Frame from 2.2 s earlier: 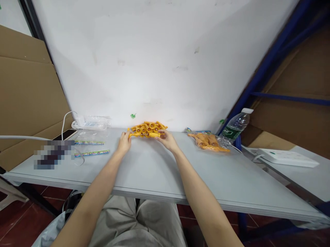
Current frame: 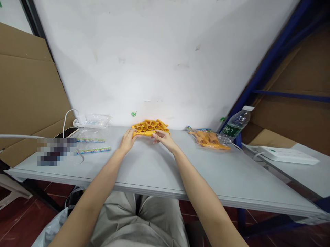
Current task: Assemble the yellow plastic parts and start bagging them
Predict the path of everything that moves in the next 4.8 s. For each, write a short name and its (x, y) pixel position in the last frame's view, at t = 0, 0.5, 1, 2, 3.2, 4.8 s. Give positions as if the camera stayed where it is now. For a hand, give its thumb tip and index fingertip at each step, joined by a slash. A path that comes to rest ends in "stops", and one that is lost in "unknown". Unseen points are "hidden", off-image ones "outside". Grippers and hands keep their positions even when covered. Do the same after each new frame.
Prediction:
pile of yellow plastic parts: (152, 126) (152, 126) (152, 126) (152, 126) (152, 126) (158, 129)
left hand: (138, 135)/(137, 131) (138, 135)/(138, 131) (139, 135)/(138, 132) (141, 136)/(139, 132) (133, 131)/(132, 126) unknown
right hand: (152, 134)/(151, 132) (152, 134)/(150, 131) (153, 128)/(156, 138) (153, 128)/(154, 138) (157, 127)/(154, 130) (171, 126)/(171, 123)

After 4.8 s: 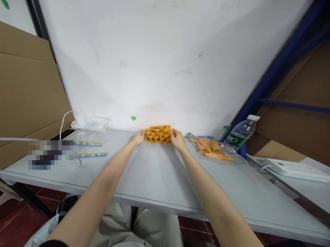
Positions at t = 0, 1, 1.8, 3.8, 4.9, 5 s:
clear plastic bag with colorful header: (93, 145) (104, 127) hidden (131, 144) (129, 146) (129, 147)
assembled yellow plastic horn: hidden (155, 132) (145, 146) (129, 147) (124, 150) (124, 150)
right hand: (172, 133)/(172, 129) (148, 135)/(148, 132) (153, 149)/(150, 144) (129, 153)/(130, 147) unknown

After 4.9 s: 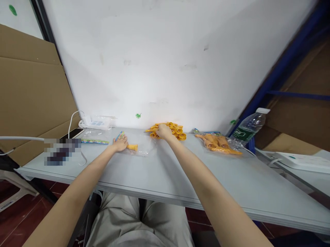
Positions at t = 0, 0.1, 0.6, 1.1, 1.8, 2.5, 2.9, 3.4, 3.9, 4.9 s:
assembled yellow plastic horn: hidden (155, 127) (162, 142) (146, 144) (133, 141) stops
assembled yellow plastic horn: hidden hidden (148, 129) (148, 129) (148, 129) (146, 129) (148, 123) (155, 144) (161, 149) (152, 147)

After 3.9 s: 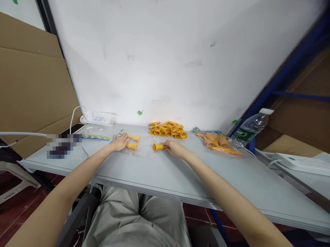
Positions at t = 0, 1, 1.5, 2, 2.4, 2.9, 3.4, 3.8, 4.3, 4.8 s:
assembled yellow plastic horn: (162, 147) (153, 144) (151, 140) (147, 139) (144, 138) (142, 137) (141, 137) (141, 137) (143, 139) (144, 139)
assembled yellow plastic horn: hidden hidden hidden hidden hidden (156, 124) (155, 124) (153, 125) (155, 131) (163, 145)
right hand: (168, 148)/(163, 147) (159, 146)/(160, 150) (156, 142)/(156, 145) unknown

